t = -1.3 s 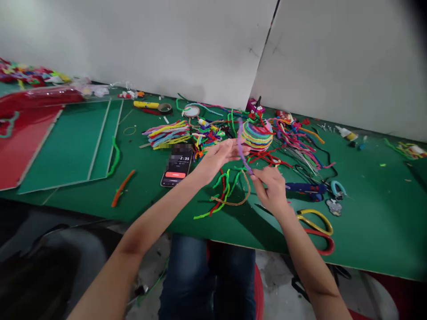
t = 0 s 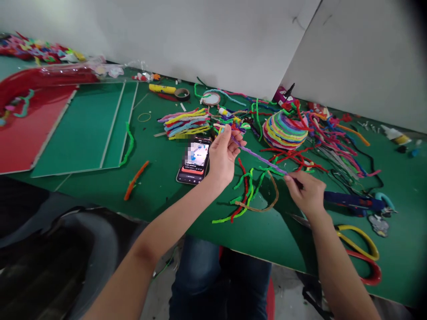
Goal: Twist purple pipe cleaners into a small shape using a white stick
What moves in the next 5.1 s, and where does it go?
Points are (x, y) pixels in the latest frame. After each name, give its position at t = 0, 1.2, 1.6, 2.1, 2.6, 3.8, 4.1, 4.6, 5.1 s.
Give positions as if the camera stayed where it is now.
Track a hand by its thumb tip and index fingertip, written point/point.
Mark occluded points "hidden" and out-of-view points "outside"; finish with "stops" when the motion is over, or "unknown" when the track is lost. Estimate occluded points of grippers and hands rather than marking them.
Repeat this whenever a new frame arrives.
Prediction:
purple pipe cleaner: (260, 159) (263, 169) (270, 174) (277, 179) (281, 180) (279, 174) (282, 181) (286, 180) (287, 184)
left hand: (227, 124)/(236, 131) (272, 158)/(279, 170) (273, 172)/(279, 177) (272, 168)/(264, 180) (276, 168)/(263, 183) (273, 171)/(274, 183) (276, 181)/(277, 191) (276, 183)/(275, 194) (280, 188)/(278, 198)
right hand: (285, 177)/(285, 179) (300, 173)/(298, 179) (297, 175)/(295, 175) (305, 174)/(303, 174) (304, 173)/(303, 174) (306, 172)/(303, 169) (302, 173)/(301, 170) (308, 170)/(306, 168) (312, 170)/(313, 168)

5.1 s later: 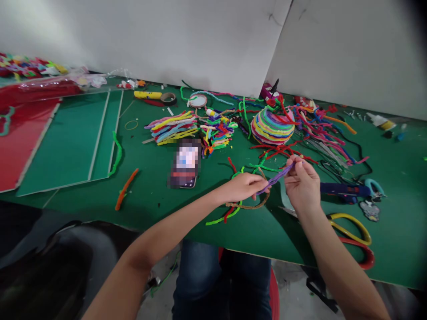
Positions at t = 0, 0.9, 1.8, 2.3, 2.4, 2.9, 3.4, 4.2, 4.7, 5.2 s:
right hand: (298, 162)/(300, 160) (293, 162)/(294, 160) (291, 162)/(292, 160) (292, 162)/(292, 160) (292, 162)/(293, 160) (292, 162)/(292, 161) stops

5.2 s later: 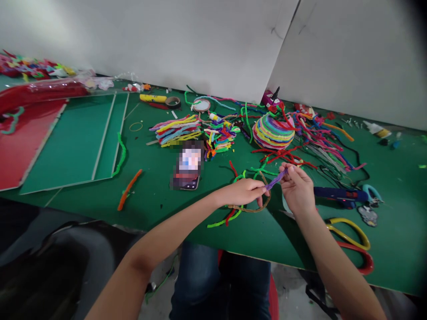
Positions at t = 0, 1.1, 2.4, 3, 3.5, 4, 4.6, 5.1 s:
purple pipe cleaner: (275, 180) (276, 178) (287, 181) (288, 180) (415, 190) (424, 209) (351, 159) (347, 159)
left hand: (267, 190)/(270, 198) (269, 184)/(267, 197) (183, 159)/(191, 155) (178, 166)/(185, 158) (157, 163)/(160, 157) (228, 193)/(233, 189) (256, 178)/(261, 176) (256, 181)/(260, 181)
right hand: (289, 167)/(290, 166) (288, 171)/(275, 160) (290, 174)/(270, 175) (290, 173)/(272, 175) (396, 186)/(387, 185) (393, 196)/(400, 202) (342, 161)/(340, 161) (339, 161)/(343, 160)

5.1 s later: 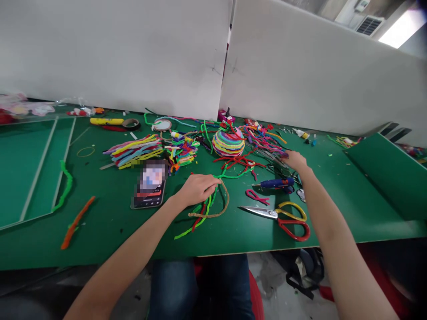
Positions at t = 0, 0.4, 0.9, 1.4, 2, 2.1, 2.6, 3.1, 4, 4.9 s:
purple pipe cleaner: (285, 156) (285, 159) (295, 157) (245, 176) (235, 178) (232, 176) (230, 178) (253, 176) (236, 163) (250, 184)
short white stick: hidden hidden hidden (217, 167) (208, 170) (213, 171) (188, 165) (206, 163) hidden hidden
left hand: (215, 184)/(220, 184) (214, 184)/(218, 184) (214, 185)/(219, 183) (218, 182)/(226, 173) (220, 178)/(212, 184) (226, 187)/(215, 188) (206, 170)/(196, 179) (204, 171)/(209, 171) (218, 184)/(217, 186) (214, 184)/(216, 186)
right hand: (280, 158)/(284, 157) (279, 161)/(280, 160) (288, 162)/(290, 161) (233, 181)/(232, 182) (228, 174)/(223, 180) (222, 180)/(223, 177) (231, 175)/(235, 168) (226, 178)/(223, 179) (222, 186)/(221, 183) (221, 188)/(218, 188)

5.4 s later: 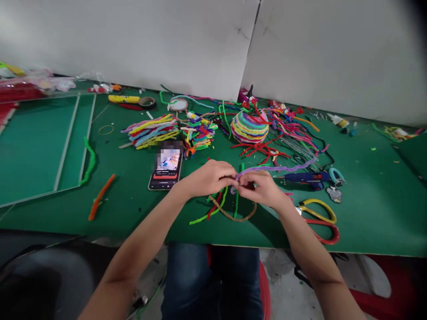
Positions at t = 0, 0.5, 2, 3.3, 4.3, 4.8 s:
purple pipe cleaner: (275, 169) (264, 166) (244, 144) (241, 143) (216, 130) (214, 140)
short white stick: hidden hidden (287, 156) (282, 146) stops
long translucent white stick: hidden hidden hidden hidden (325, 121) (246, 150)
left hand: (238, 181)/(235, 184) (241, 176)/(234, 181) (227, 158)/(226, 162) (226, 156)/(225, 160) (216, 144)/(218, 144) (216, 144)/(218, 145)
right hand: (235, 188)/(241, 190) (238, 186)/(243, 186) (296, 156)/(298, 156) unknown

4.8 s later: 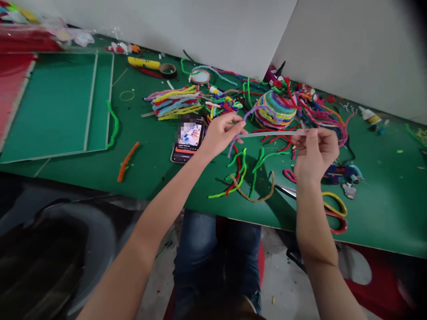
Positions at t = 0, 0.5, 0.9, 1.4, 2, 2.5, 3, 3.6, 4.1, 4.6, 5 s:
purple pipe cleaner: (246, 118) (263, 127) (243, 146) (250, 143) (248, 139) (256, 164) (248, 161) (254, 135) (251, 146) (256, 150) (256, 144)
long translucent white stick: (277, 133) (289, 132) (307, 102) (297, 113) (292, 114) (320, 176) (325, 166) (299, 119) (264, 148) (313, 152) (273, 154)
left hand: (249, 123)/(247, 125) (256, 139)/(264, 130) (256, 133)/(258, 122) (256, 130)/(256, 126) (254, 130)/(250, 111) (264, 151)/(257, 142) (259, 151)/(253, 135) (253, 131)/(248, 124) (254, 144)/(253, 144) (257, 144)/(259, 137) (256, 147)/(256, 147)
right hand: (315, 128)/(314, 132) (326, 130)/(321, 135) (250, 159)/(262, 137) (251, 153)/(250, 160) (254, 154)/(252, 159) (255, 154)/(264, 131) (265, 146)/(259, 144) (263, 148)/(255, 143) (263, 139)/(257, 141) (257, 140)/(254, 143) (267, 135)/(267, 142)

